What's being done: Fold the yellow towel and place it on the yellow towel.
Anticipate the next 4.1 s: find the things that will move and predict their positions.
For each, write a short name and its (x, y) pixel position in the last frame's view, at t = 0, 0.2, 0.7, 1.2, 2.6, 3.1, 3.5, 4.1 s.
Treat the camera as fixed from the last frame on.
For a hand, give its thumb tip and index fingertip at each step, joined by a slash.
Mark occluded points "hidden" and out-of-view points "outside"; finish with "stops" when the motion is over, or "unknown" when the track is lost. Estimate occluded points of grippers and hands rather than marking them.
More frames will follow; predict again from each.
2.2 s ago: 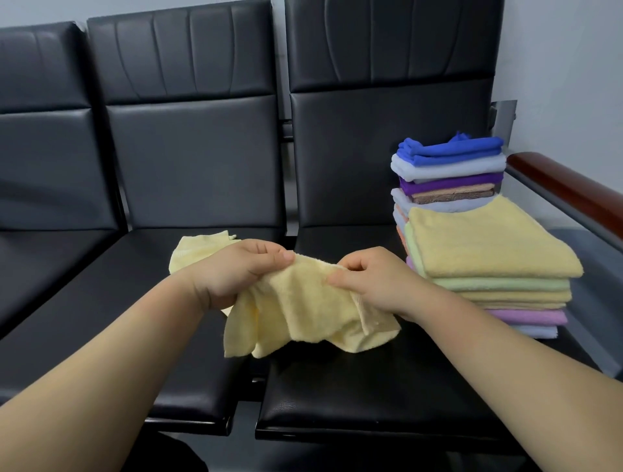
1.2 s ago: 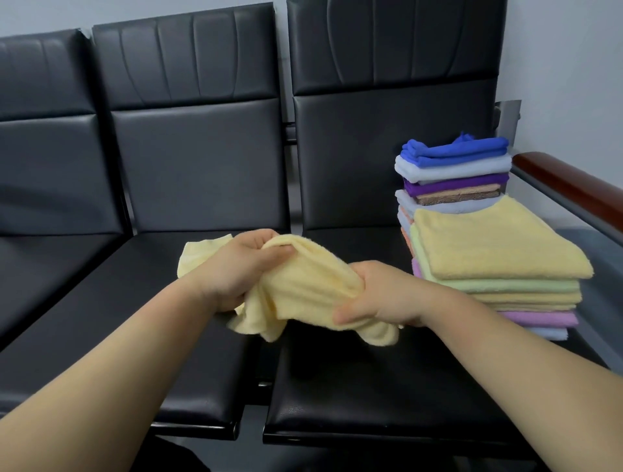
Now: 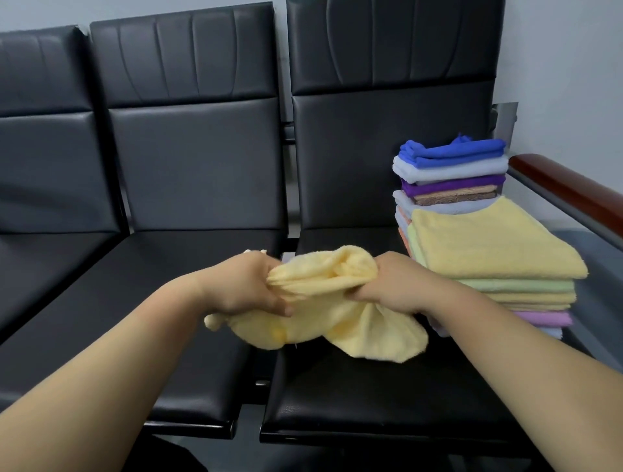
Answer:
yellow towel: (321, 300) (318, 275) (316, 275) (313, 281) (316, 290) (306, 275) (305, 247) (327, 342)
left hand: (294, 310)/(286, 297) (287, 260)/(295, 262) (291, 273)/(289, 274) (287, 269)/(289, 267) (279, 302)/(282, 285) (271, 263)/(272, 244) (244, 276)/(242, 279) (321, 305)/(303, 325)
right hand: (346, 296)/(353, 295) (340, 294)/(333, 273) (342, 278)/(337, 260) (345, 280)/(339, 264) (359, 271)/(352, 264) (367, 262)/(361, 253) (385, 262)/(368, 252) (346, 310)/(367, 322)

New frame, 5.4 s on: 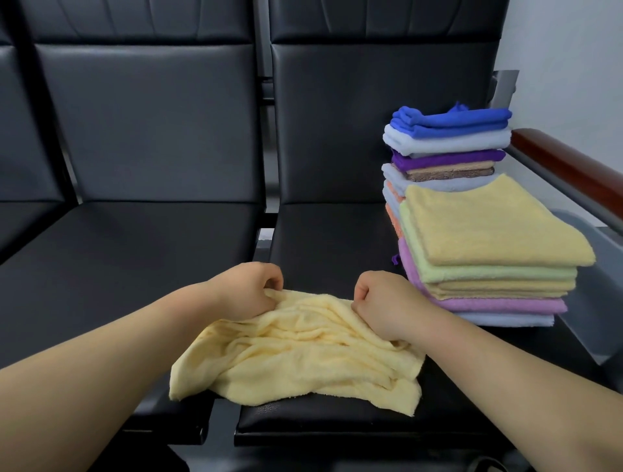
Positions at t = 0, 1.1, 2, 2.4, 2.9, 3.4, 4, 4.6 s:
yellow towel: (302, 350) (299, 345) (292, 344) (292, 347) (263, 333) (255, 333) (239, 329) (242, 325)
left hand: (272, 298)/(277, 296) (282, 291)/(267, 282) (247, 302)/(235, 291) (245, 310)/(216, 305) (205, 299)/(184, 301) (176, 311)/(147, 312) (176, 288)/(137, 304) (140, 282)/(126, 298)
right hand: (359, 297)/(357, 303) (363, 294)/(367, 294) (362, 301)/(364, 297) (358, 304)/(377, 308) (349, 287)/(370, 290) (358, 264)/(372, 270) (366, 256)/(378, 267) (369, 257)/(376, 262)

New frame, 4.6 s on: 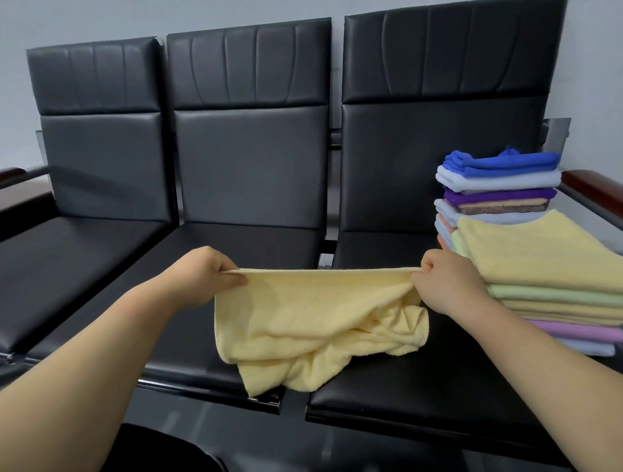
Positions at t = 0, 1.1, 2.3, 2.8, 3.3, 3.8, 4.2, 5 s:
yellow towel: (316, 319) (320, 217) (322, 313) (327, 314) (387, 318) (390, 313) (388, 294) (378, 331)
left hand: (244, 278)/(234, 289) (217, 190)/(217, 198) (240, 275)/(241, 273) (272, 275)/(264, 269) (389, 297)/(399, 292) (370, 342)/(374, 313) (366, 323)/(365, 326) (323, 294)/(330, 296)
right hand: (423, 274)/(430, 278) (420, 197)/(431, 217) (396, 269)/(395, 272) (377, 282)/(370, 276) (424, 329)/(424, 339) (417, 335)/(410, 339) (398, 357)/(426, 352) (412, 293)/(414, 304)

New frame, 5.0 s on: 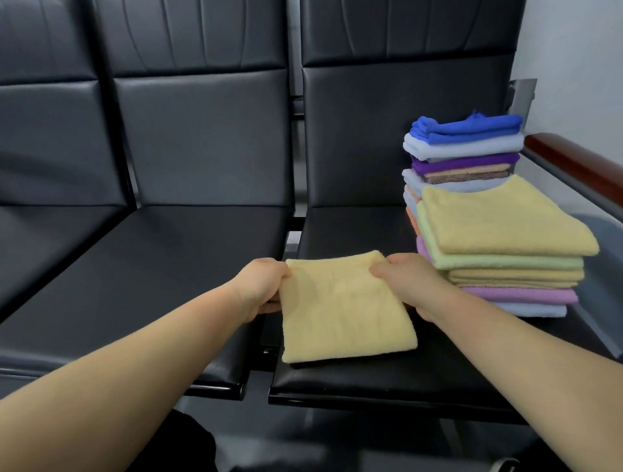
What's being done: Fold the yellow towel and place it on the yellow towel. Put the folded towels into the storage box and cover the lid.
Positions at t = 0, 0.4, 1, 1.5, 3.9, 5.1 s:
yellow towel: (343, 308) (338, 305) (329, 264) (468, 188) (495, 65) (524, 279)
yellow-topped stack of folded towels: (503, 245) (503, 245) (503, 245) (503, 245) (547, 40) (545, 305)
left hand: (285, 274)/(293, 276) (287, 263)/(284, 266) (291, 224)/(288, 225) (425, 152)/(412, 154) outside/(463, 56) (522, 262)/(516, 278)
right hand: (375, 267)/(379, 279) (364, 261)/(384, 269) (366, 226)/(377, 235) (531, 132)/(543, 156) outside/(549, 13) (557, 249)/(556, 272)

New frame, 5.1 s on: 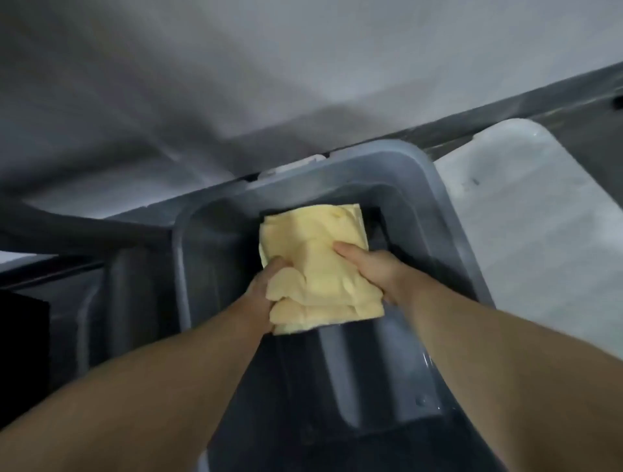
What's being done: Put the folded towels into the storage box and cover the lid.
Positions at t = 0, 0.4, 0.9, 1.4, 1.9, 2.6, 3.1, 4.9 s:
yellow-topped stack of folded towels: (326, 317) (324, 319) (343, 297) (361, 277) stops
blue-topped stack of folded towels: hidden hidden hidden outside outside hidden (395, 429) (404, 336)
white plastic box lid: (540, 234) (540, 234) (540, 234) (540, 234) (540, 234) (540, 234) (540, 234) (500, 247)
left hand: (292, 256)/(299, 266) (300, 261)/(257, 274) unknown
right hand: (327, 241)/(341, 265) (337, 251)/(373, 257) unknown

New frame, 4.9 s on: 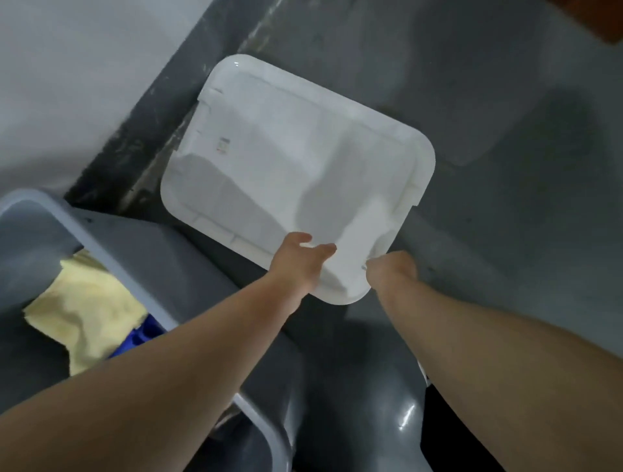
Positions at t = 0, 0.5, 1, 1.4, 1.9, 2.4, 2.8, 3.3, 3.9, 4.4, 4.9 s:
white plastic box lid: (297, 177) (300, 184) (195, 171) (100, 299) (113, 348) (131, 327) (139, 319) (140, 315) (152, 312) (168, 363) (168, 363)
left hand: (334, 243)/(314, 236) (331, 229)/(295, 218) (230, 153)/(220, 177) outside outside outside outside outside outside outside (8, 337)/outside
right hand: (370, 263)/(378, 263) (371, 273)/(369, 263) (337, 346)/(356, 329) outside/(236, 470) outside/(259, 447) outside/(258, 460) outside/(256, 464) outside outside outside outside

